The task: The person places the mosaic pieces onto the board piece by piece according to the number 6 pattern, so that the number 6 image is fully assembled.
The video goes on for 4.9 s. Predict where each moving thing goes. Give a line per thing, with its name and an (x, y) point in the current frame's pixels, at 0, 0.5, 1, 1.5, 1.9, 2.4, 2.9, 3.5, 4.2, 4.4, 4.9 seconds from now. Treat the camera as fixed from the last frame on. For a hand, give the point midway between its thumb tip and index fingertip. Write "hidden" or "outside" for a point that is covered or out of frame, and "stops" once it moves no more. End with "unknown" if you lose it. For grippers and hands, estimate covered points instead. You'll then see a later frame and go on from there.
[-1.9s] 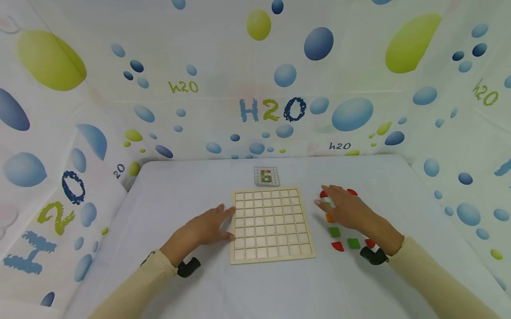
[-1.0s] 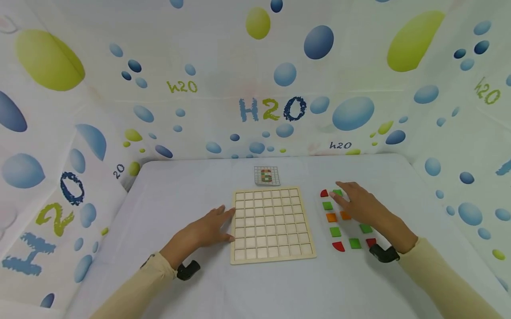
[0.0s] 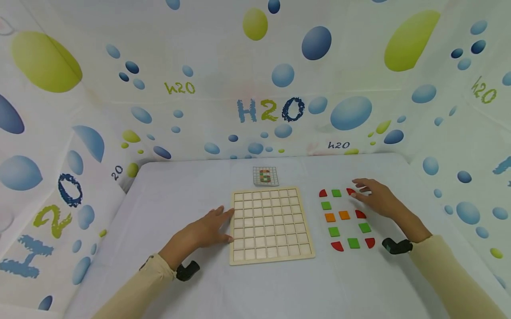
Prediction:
red quarter-circle mosaic piece: (350, 191) (350, 191) (351, 192) (351, 191) (351, 192) (350, 189) (336, 189) (310, 191) (284, 197) (281, 199) (278, 201)
right hand: (346, 190) (347, 191) (345, 193) (346, 193) (346, 192) (343, 192) (331, 191) (304, 192) (276, 199) (273, 200) (269, 203)

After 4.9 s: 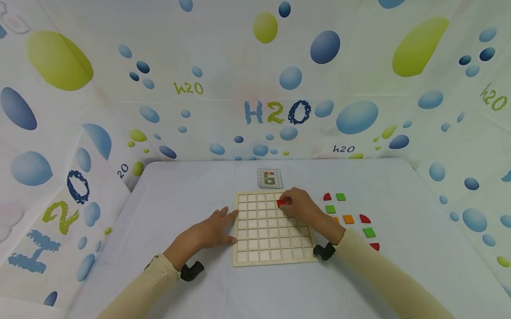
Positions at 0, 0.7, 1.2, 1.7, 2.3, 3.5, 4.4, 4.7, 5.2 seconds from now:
green square mosaic piece: (341, 197) (341, 197) (341, 197) (341, 197) (341, 197) (340, 197) (320, 194) (302, 195) (280, 201)
right hand: (274, 204) (272, 206) (273, 203) (306, 186) (335, 189) (333, 198) (313, 194) (295, 195) (272, 200)

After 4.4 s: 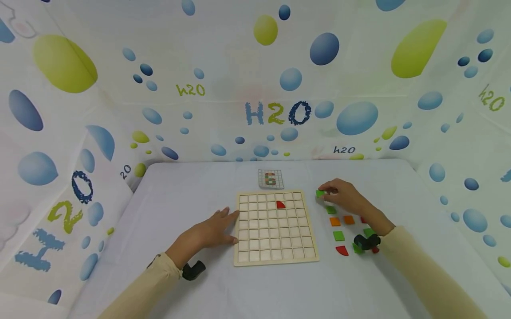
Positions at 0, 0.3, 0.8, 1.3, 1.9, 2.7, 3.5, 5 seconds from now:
green square mosaic piece: (320, 194) (302, 196) (280, 201) (275, 204) stops
right hand: (313, 195) (296, 195) (273, 201) (267, 205) (264, 205) (263, 206) (276, 197) (322, 197)

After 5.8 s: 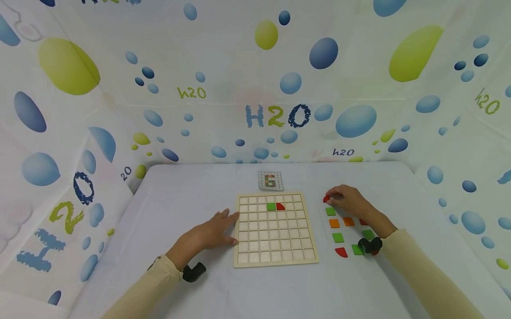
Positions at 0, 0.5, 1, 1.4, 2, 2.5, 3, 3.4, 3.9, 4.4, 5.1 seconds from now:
red quarter-circle mosaic piece: (327, 198) (318, 195) (295, 194) (278, 199) (265, 204) (262, 206) stops
right hand: (321, 199) (314, 195) (290, 194) (273, 198) (259, 205) (257, 208) (256, 209) (256, 208) (261, 205) (295, 192) (324, 199)

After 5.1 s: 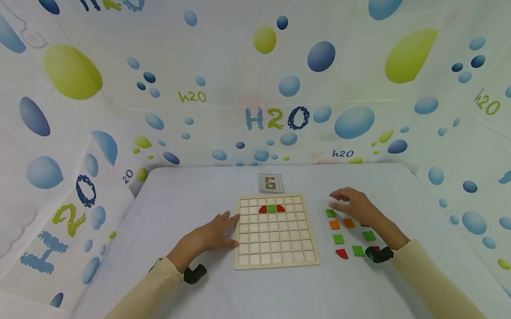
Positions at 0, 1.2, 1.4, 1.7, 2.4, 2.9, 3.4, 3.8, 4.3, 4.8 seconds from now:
green square mosaic piece: (331, 213) (330, 213) (330, 213) (330, 212) (308, 207) (287, 209) (272, 214) (267, 216) stops
right hand: (324, 201) (324, 214) (324, 213) (323, 212) (302, 208) (281, 210) (265, 215) (260, 218) stops

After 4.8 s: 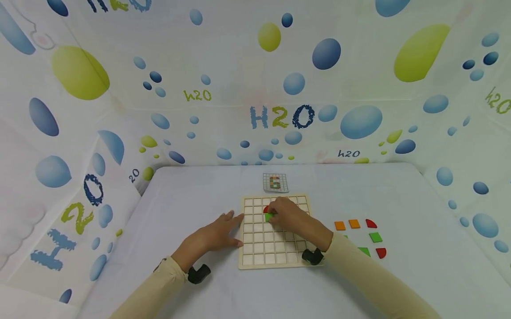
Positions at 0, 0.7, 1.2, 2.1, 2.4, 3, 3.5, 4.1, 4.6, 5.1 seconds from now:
right hand: (263, 219) (260, 219) (261, 221) (278, 208) (303, 197) (358, 205) (364, 220) (364, 223) stops

